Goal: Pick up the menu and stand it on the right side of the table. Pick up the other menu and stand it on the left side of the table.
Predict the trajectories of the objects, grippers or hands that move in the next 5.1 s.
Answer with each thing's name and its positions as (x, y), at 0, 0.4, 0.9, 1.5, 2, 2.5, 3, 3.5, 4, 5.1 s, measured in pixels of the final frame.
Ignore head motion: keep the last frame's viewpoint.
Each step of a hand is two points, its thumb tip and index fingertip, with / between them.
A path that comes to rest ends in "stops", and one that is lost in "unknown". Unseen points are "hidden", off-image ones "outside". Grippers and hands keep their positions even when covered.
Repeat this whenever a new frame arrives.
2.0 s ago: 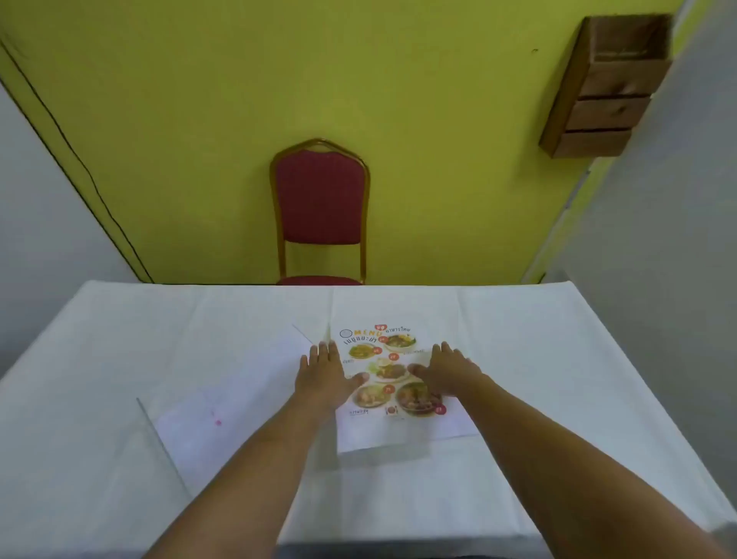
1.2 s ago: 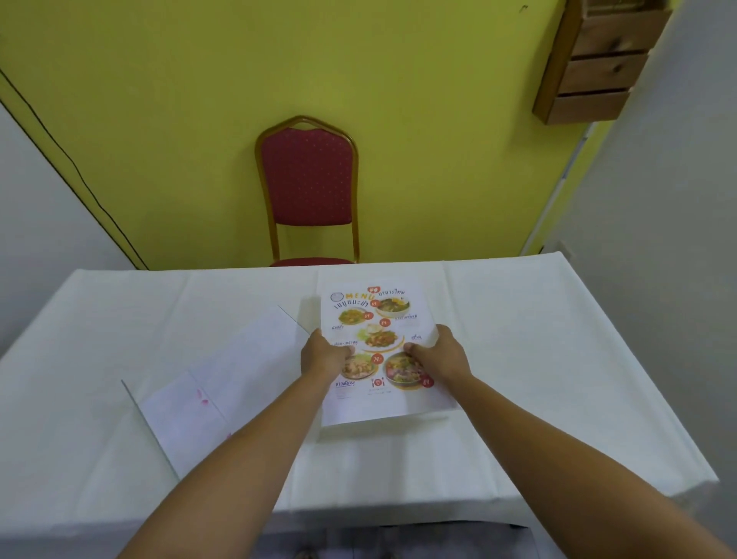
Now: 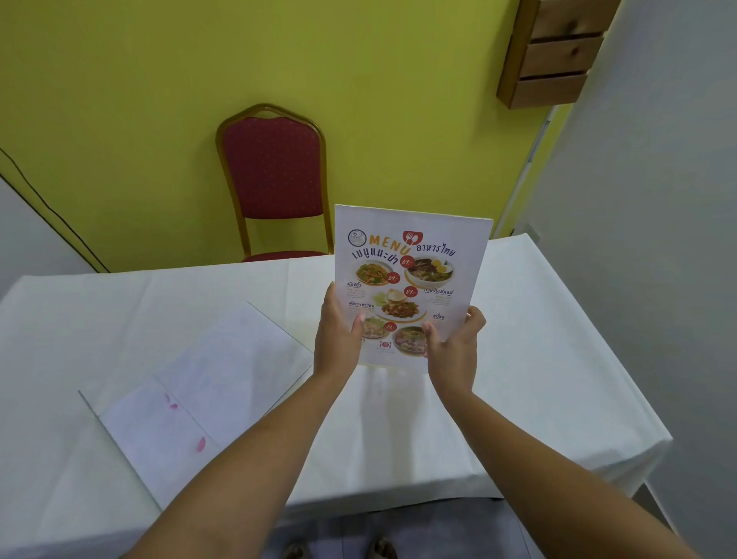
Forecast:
Thai food menu in clear stand: (404, 293) (402, 299) (397, 304) (335, 305) stops
Chinese food menu in clear stand: (205, 398) (205, 398) (205, 398) (205, 398) (200, 394) (201, 386) (184, 368) (186, 313) (124, 313) (5, 371)
left hand: (362, 313)/(339, 281) (358, 317)/(335, 284) (346, 352)/(326, 306) (228, 359)/(204, 330) (204, 350)/(182, 343) (202, 339)/(182, 341) (174, 318)/(158, 323) (185, 277)/(169, 263) (124, 232)/(88, 204) outside
right hand: (429, 323)/(461, 309) (428, 330)/(461, 313) (418, 368)/(461, 337) (252, 396)/(294, 360) (208, 417)/(255, 378) (205, 414)/(285, 381) (205, 390)/(269, 356) (250, 337)/(261, 290) (205, 325)/(208, 281) (21, 437)/(22, 372)

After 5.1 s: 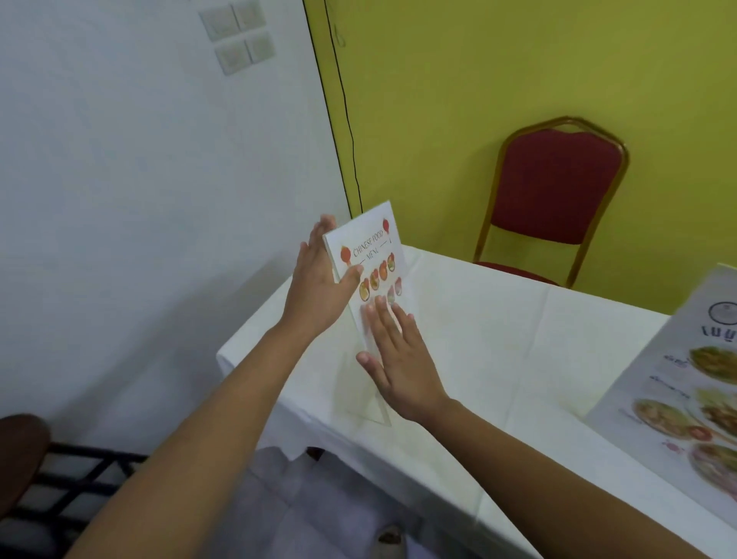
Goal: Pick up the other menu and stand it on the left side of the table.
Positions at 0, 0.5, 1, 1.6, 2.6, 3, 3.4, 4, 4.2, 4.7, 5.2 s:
Chinese food menu in clear stand: (378, 302) (373, 303) (363, 301) (464, 297) (472, 317) (472, 316) (449, 289) (380, 232) (368, 218) (355, 222) (352, 221)
left hand: (355, 265)/(324, 215) (345, 253)/(317, 212) (334, 253)/(304, 216) (430, 254)/(415, 230) (453, 328)/(407, 298) (454, 331)/(420, 305) (426, 301)/(399, 283) (352, 247)/(335, 237) (343, 232)/(326, 224) (331, 236)/(313, 228) (338, 264)/(313, 253)
right hand: (360, 349)/(371, 303) (362, 284)/(406, 263) (361, 294)/(408, 264) (498, 306)/(553, 279) (497, 341)/(547, 319) (501, 343)/(546, 319) (472, 310)/(506, 289) (403, 249)/(421, 233) (393, 229)/(409, 212) (376, 231)/(391, 219) (380, 260)/(389, 236)

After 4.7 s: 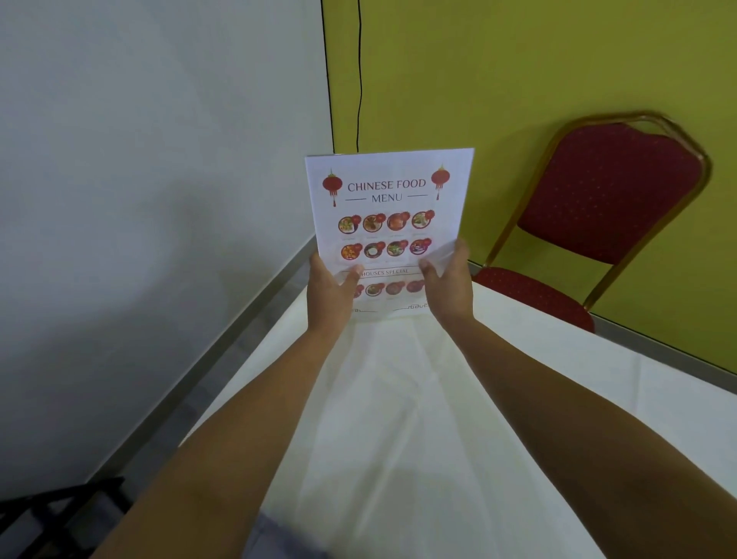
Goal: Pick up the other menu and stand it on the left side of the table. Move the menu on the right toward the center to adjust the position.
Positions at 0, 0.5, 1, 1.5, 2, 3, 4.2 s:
left hand: (361, 266)/(332, 248) (368, 308)/(328, 283) (475, 398)/(440, 349) outside/(624, 487) outside outside outside
right hand: (427, 264)/(447, 246) (434, 313)/(446, 274) (540, 437)/(560, 399) outside outside outside outside

